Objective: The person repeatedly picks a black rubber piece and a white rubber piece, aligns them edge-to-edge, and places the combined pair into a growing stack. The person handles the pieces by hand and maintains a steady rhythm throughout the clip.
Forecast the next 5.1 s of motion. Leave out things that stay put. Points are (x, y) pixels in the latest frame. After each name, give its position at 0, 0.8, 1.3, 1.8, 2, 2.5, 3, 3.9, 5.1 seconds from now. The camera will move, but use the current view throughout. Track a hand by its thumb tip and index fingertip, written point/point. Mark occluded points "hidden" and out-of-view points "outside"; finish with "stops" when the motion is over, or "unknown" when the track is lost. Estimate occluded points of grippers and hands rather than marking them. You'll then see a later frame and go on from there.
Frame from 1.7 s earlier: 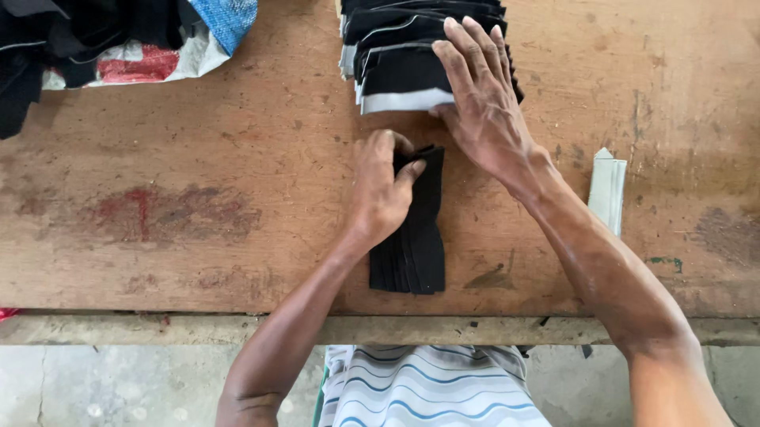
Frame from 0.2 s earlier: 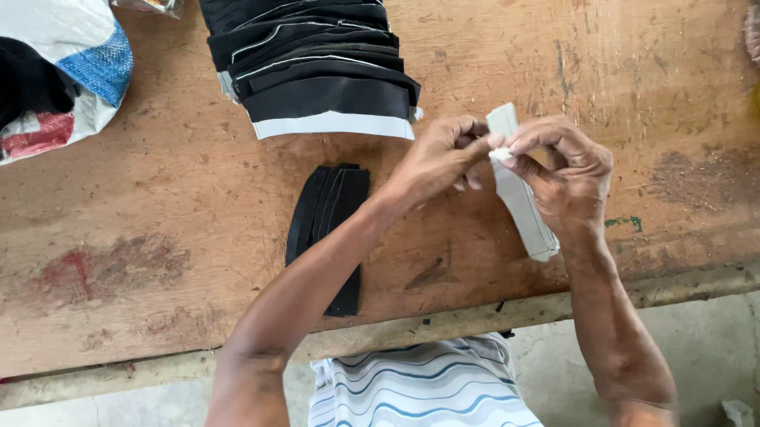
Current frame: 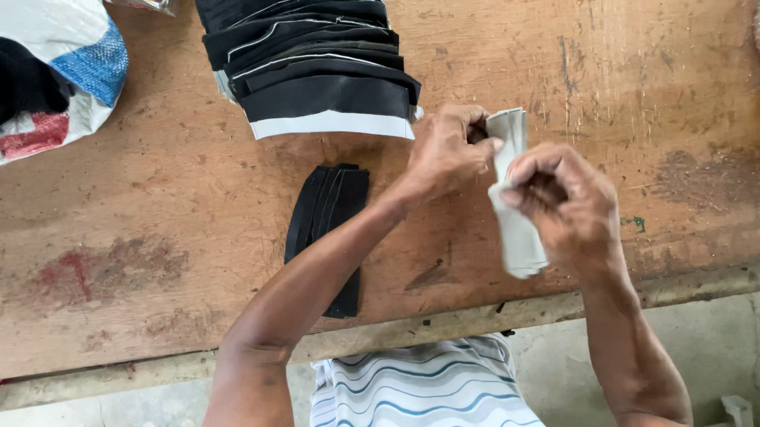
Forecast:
white pointed rubber strip: (518, 228) (485, 287) (485, 287) (485, 287) (485, 287) (464, 217) (469, 169) (445, 161) (429, 182)
black notched rubber piece: (348, 208) (348, 208) (340, 248) (489, 399) (421, 259) (397, 161) (392, 173) (398, 169) (388, 173)
left hand: (505, 137)/(499, 138) (339, 175)/(349, 156) (344, 195)/(354, 174) (339, 210)/(357, 179) (398, 238)/(398, 193) (407, 179)/(405, 142) (405, 179)/(403, 147) (411, 179)/(407, 147) (410, 178)/(402, 155)
right hand: (508, 189)/(518, 180) (398, 202)/(385, 154) (377, 220)/(378, 215) (431, 415)/(431, 397) (414, 224)/(424, 217) (455, 239)/(472, 174) (467, 177)/(468, 158) (445, 168)/(452, 150) (427, 175)/(430, 158)

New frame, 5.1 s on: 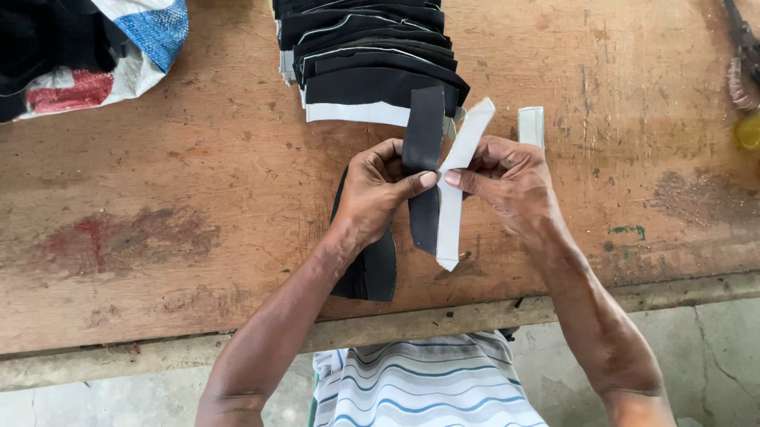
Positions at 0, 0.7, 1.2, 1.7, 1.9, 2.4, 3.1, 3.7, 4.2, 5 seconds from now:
white pointed rubber strip: (452, 184) (453, 177) (455, 174) (445, 182) (446, 181) (447, 179) (452, 182) (452, 196) (460, 198) (455, 202)
black notched rubber piece: (423, 168) (424, 172) (424, 176) (415, 170) (417, 170) (420, 174) (423, 176) (426, 190) (432, 192) (427, 199)
left hand: (435, 179)/(427, 158) (441, 189)/(435, 164) (437, 188)/(435, 161) (429, 176)/(424, 156) (432, 177)/(426, 157) (431, 180)/(428, 156) (433, 174)/(430, 156) (440, 184)/(438, 160) (445, 189)/(443, 166) (446, 186)/(435, 158)

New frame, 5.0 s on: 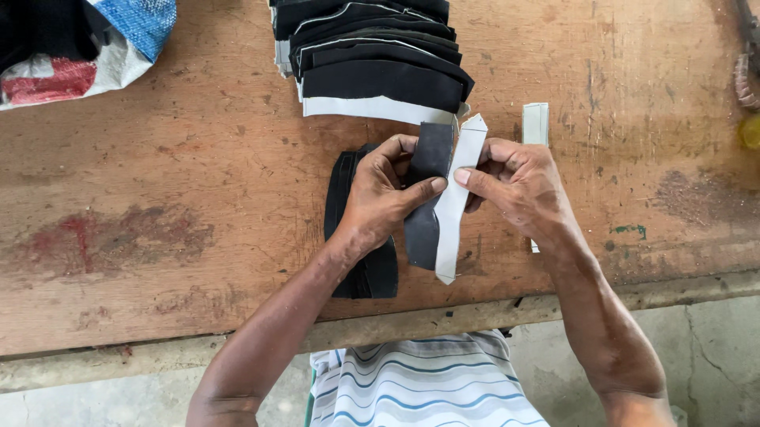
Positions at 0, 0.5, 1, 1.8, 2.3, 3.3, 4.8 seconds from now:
white pointed rubber strip: (455, 199) (451, 208) (453, 211) (454, 213) (454, 212) (448, 226) (447, 235)
black notched rubber piece: (426, 196) (422, 206) (425, 210) (424, 213) (426, 213) (419, 226) (418, 235)
left hand: (447, 183)/(436, 154) (442, 185)/(438, 159) (443, 185)/(441, 157) (440, 178)/(440, 154) (440, 180)/(441, 158) (443, 180)/(445, 172) (441, 178)/(443, 171)

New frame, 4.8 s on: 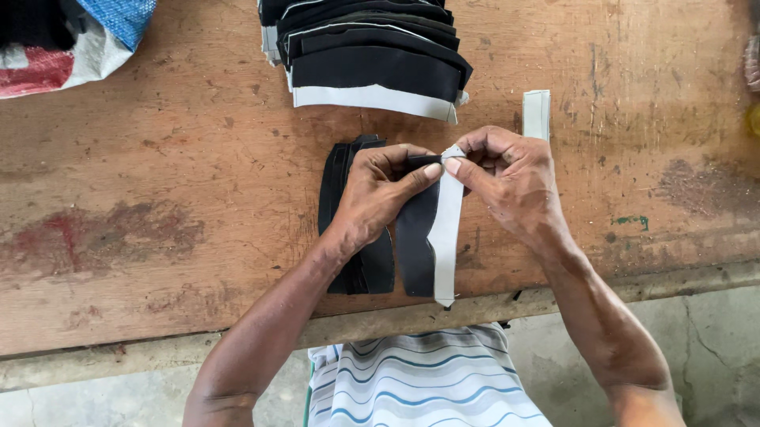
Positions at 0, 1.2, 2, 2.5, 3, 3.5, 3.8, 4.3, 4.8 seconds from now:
white pointed rubber strip: (445, 228) (454, 127) (433, 184) (426, 185) (422, 188) (431, 167) (430, 166) (420, 166) (427, 155)
black notched rubber piece: (416, 228) (461, 159) (465, 193) (456, 199) (457, 188) (463, 177) (460, 178) (454, 174) (459, 171)
left hand: (439, 170)/(441, 161) (391, 131)/(372, 99) (444, 168)/(442, 161) (432, 159)/(429, 154) (433, 169)/(425, 151) (436, 171)/(431, 150) (441, 179)/(436, 151) (436, 164)/(421, 144) (432, 159)/(428, 139)
right hand: (450, 162)/(453, 155) (500, 163)/(499, 152) (463, 183)/(462, 165) (460, 170)/(466, 163) (454, 164)/(465, 157) (455, 170)/(457, 140) (452, 176)/(455, 148) (449, 165)/(456, 143) (448, 162)/(453, 129)

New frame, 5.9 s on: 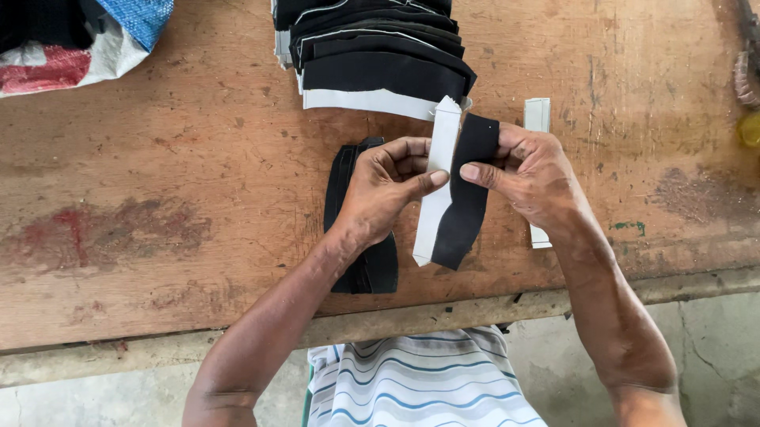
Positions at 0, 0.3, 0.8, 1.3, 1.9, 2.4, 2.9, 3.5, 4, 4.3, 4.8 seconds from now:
white pointed rubber strip: (437, 186) (436, 195) (437, 196) (439, 195) (435, 209) (434, 207) (426, 218) (431, 221) (428, 219) (427, 222) (426, 226)
black notched rubber piece: (468, 193) (468, 199) (468, 200) (470, 200) (466, 212) (465, 212) (455, 222) (461, 223) (457, 221) (457, 224) (456, 228)
left hand: (444, 177)/(442, 152) (445, 181)/(444, 158) (446, 175)/(445, 150) (444, 177)/(442, 151) (445, 187)/(447, 162) (441, 178)/(441, 156) (438, 186)/(439, 163) (437, 170)/(435, 142) (435, 167)/(430, 137) stops
right hand: (465, 170)/(461, 143) (461, 175)/(461, 144) (461, 177)/(457, 145) (463, 175)/(460, 146) (459, 184)/(457, 164) (458, 177)/(460, 160) (450, 185)/(447, 166) (452, 178)/(454, 165) (449, 171)/(446, 162) (452, 163)/(452, 154) (451, 166)/(451, 161)

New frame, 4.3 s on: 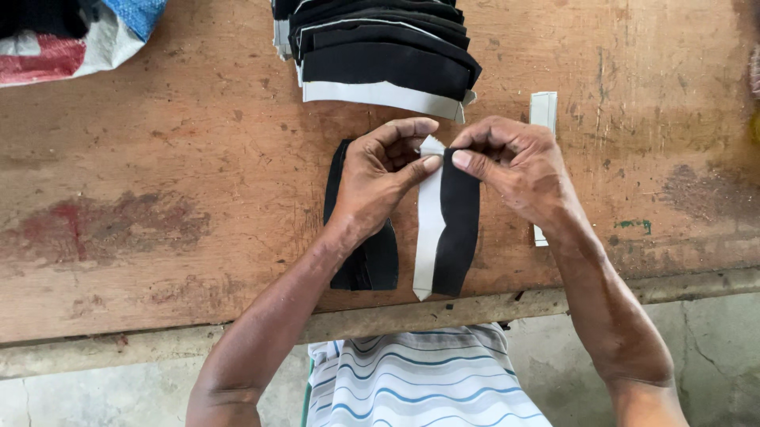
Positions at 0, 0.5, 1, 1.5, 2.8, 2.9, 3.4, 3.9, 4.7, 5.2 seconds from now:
white pointed rubber strip: (429, 218) (428, 222) (421, 212) (418, 216) (391, 99) stops
black notched rubber piece: (460, 221) (458, 224) (451, 219) (444, 217) (392, 72) stops
black notched rubber piece: (381, 242) (381, 242) (381, 242) (381, 242) (381, 242) (375, 213) (500, 308) (442, 234) stops
white pointed rubber strip: (543, 113) (543, 113) (543, 113) (543, 113) (543, 113) (543, 113) (543, 113) (543, 113) (536, 157) (482, 191)
left hand: (437, 162)/(434, 128) (437, 162)/(431, 131) (440, 172)/(441, 153) (430, 155)/(430, 153) (344, 159)/(369, 137) (344, 172)/(368, 141) (357, 185)/(363, 147) (428, 163)/(436, 131) (493, 121)/(525, 90) (486, 143)/(517, 105)
right hand: (455, 158)/(456, 149) (454, 161)/(455, 156) (459, 156)/(460, 146) (433, 190)/(450, 144) (390, 165)/(383, 140) (391, 166)/(383, 141) (434, 216)/(440, 224) (513, 133)/(520, 96) (513, 138)/(516, 124) (484, 204)/(482, 200)

